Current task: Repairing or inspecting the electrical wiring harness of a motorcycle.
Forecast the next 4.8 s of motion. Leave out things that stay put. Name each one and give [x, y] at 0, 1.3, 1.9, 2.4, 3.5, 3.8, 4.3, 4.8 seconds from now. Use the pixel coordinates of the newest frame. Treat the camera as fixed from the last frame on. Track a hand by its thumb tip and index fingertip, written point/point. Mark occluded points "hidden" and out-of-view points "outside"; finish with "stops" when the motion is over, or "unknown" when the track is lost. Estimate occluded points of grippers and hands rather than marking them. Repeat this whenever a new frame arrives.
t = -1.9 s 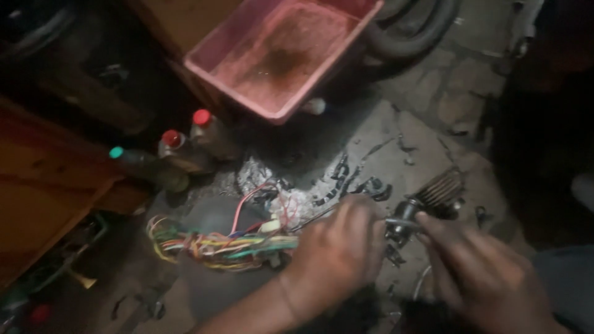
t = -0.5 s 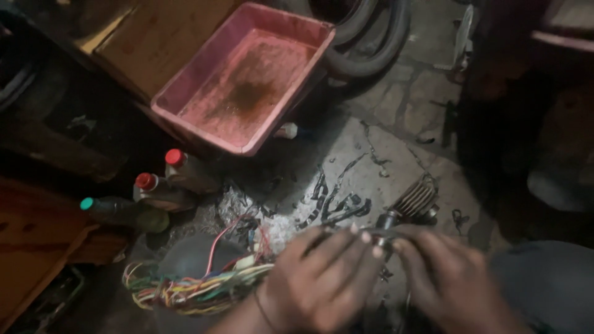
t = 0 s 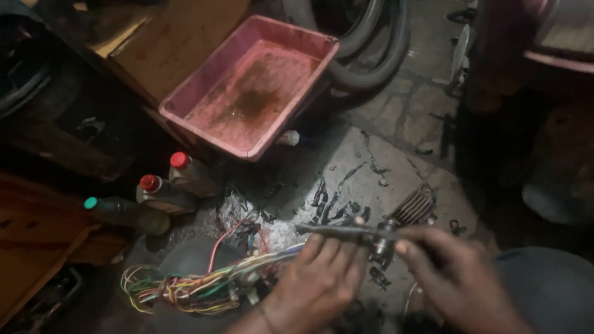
multicolored wiring harness with black taped section: [241, 267] [233, 269] [156, 276] [239, 283] [211, 273] [234, 270] [238, 261] [214, 257]
left hand: [346, 269]/[360, 240] [345, 271]/[350, 253] [373, 253]/[364, 280] [362, 304]/[359, 292] [334, 234]/[340, 225] [345, 282]/[353, 263] [337, 262]/[332, 236] [317, 204]/[320, 187]
right hand: [402, 252]/[400, 247] [378, 251]/[376, 245] [389, 286]/[391, 270] [387, 260]/[376, 251] [375, 271]/[373, 257] [370, 234]/[364, 231] [322, 225]/[314, 213] [346, 204]/[338, 184]

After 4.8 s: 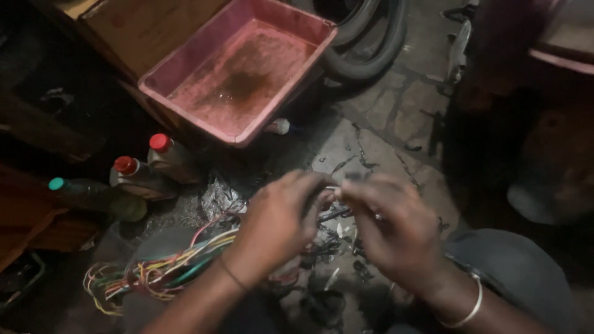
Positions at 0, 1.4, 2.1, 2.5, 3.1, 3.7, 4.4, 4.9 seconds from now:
multicolored wiring harness with black taped section: [209, 250] [208, 273] [218, 273] [220, 277] [205, 274] [200, 278] [214, 271] [229, 265]
left hand: [322, 197]/[325, 179] [334, 205]/[330, 207] [385, 271]/[362, 235] [359, 227]/[360, 217] [352, 209]/[347, 209] [339, 196]/[333, 198] [357, 214]/[351, 208] [343, 188]/[336, 191]
right hand: [353, 198]/[347, 176] [395, 276]/[384, 256] [409, 252]/[374, 206] [405, 220]/[403, 205] [407, 322]/[393, 319] [388, 236]/[384, 230] [406, 221]/[373, 198] [376, 280]/[370, 255]

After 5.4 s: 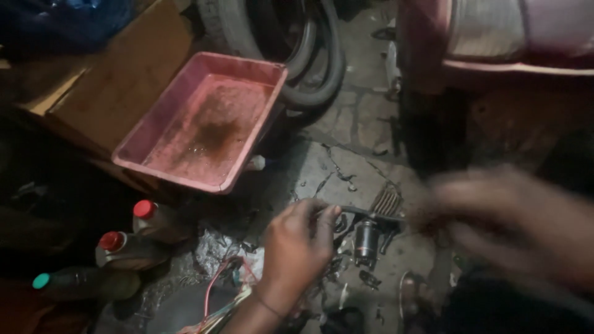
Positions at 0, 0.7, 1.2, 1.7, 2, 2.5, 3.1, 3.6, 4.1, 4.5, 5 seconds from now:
multicolored wiring harness with black taped section: [227, 306] [240, 290] [198, 306] [197, 325] [201, 305] [251, 275] [251, 291] [241, 275] [223, 268] stops
left hand: [334, 208]/[326, 210] [323, 195]/[319, 200] [284, 161]/[281, 164] [303, 198]/[296, 195] [291, 212]/[291, 208] [380, 290]/[381, 280] outside/[366, 319] [344, 321]/[355, 289] [345, 328]/[350, 293] [345, 331]/[347, 308] [348, 326]/[347, 316]
right hand: [449, 238]/[421, 229] [392, 264]/[376, 242] [418, 324]/[405, 306] [390, 229]/[384, 208] [384, 223]/[369, 206] [413, 318]/[407, 271] [392, 327]/[389, 304] [383, 308]/[377, 284] [392, 306]/[379, 288] [398, 316]/[378, 290] [384, 307]/[386, 292]

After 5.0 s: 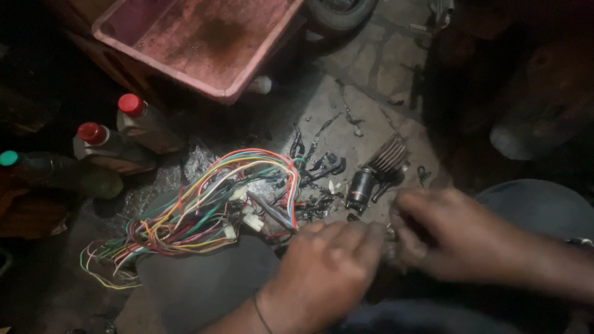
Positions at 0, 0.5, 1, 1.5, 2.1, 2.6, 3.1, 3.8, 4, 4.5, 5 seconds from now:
multicolored wiring harness with black taped section: [234, 170] [242, 168] [244, 168] [237, 178] [243, 188] [252, 166] [249, 185] [248, 191] [252, 180] [247, 187] [246, 195]
left hand: [365, 253]/[366, 244] [371, 263]/[380, 232] [370, 275]/[385, 244] [359, 259]/[376, 224] [372, 238]/[370, 245] [375, 295]/[402, 262] [371, 240]/[372, 224] [374, 265]/[371, 254] [370, 279]/[375, 258] [365, 267]/[384, 229] [358, 234]/[366, 235]
right hand: [400, 246]/[404, 233] [416, 253]/[399, 238] [393, 252]/[393, 260] [393, 221]/[380, 221] [406, 250]/[389, 225] [394, 253]/[400, 267] [429, 257]/[417, 220] [414, 249]/[401, 235] [401, 221]/[399, 233] [433, 192]/[427, 189] [465, 177]/[465, 174]

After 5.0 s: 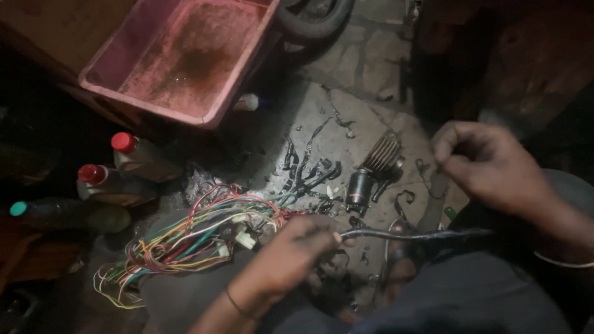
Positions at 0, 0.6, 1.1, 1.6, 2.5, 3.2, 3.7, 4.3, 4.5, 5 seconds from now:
multicolored wiring harness with black taped section: [225, 212] [213, 222] [222, 217] [242, 200] [238, 202] [241, 204] [260, 210] [237, 196] [232, 191] [252, 193]
left hand: [336, 236]/[347, 235] [332, 228]/[348, 240] [347, 235]/[355, 228] [351, 232]/[353, 214] [349, 248]/[360, 219] [350, 247]/[353, 226] [346, 261]/[343, 231] [396, 278]/[382, 230] [406, 260]/[391, 235] [399, 260]/[387, 236]
right hand: [442, 165]/[441, 161] [416, 185]/[413, 176] [387, 245]/[378, 229] [398, 248]/[390, 237] [392, 252]/[388, 221] [405, 246]/[388, 252] [444, 257]/[422, 253] [454, 288]/[447, 260] [482, 239]/[503, 232] [410, 270]/[412, 248]

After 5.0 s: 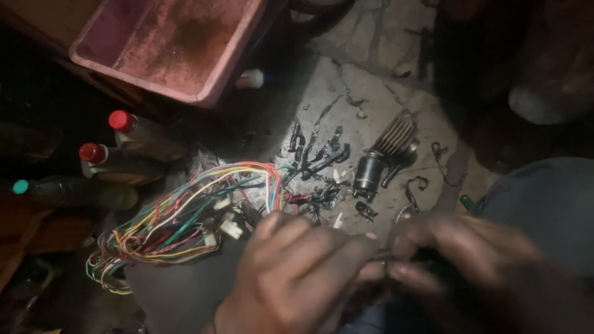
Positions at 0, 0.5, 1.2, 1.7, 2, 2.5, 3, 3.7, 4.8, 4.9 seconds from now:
multicolored wiring harness with black taped section: [223, 181] [204, 185] [214, 178] [219, 181] [216, 162] [233, 163] [228, 153] [233, 159] [228, 174] [227, 174]
left hand: [382, 267]/[368, 239] [356, 272]/[351, 244] [353, 259]/[349, 238] [365, 261]/[370, 233] [363, 243]/[363, 218] [361, 212]/[359, 198] [366, 203]/[358, 174] [359, 213]/[369, 197] [377, 182]/[373, 172] [374, 181]/[371, 167]
right hand: [403, 272]/[407, 248] [410, 267]/[406, 236] [430, 284]/[408, 248] [430, 277]/[416, 249] [459, 260]/[440, 254] [391, 229]/[397, 239] [398, 214]/[398, 222] [389, 196]/[403, 222] [410, 209]/[405, 219] [396, 218]/[393, 230]

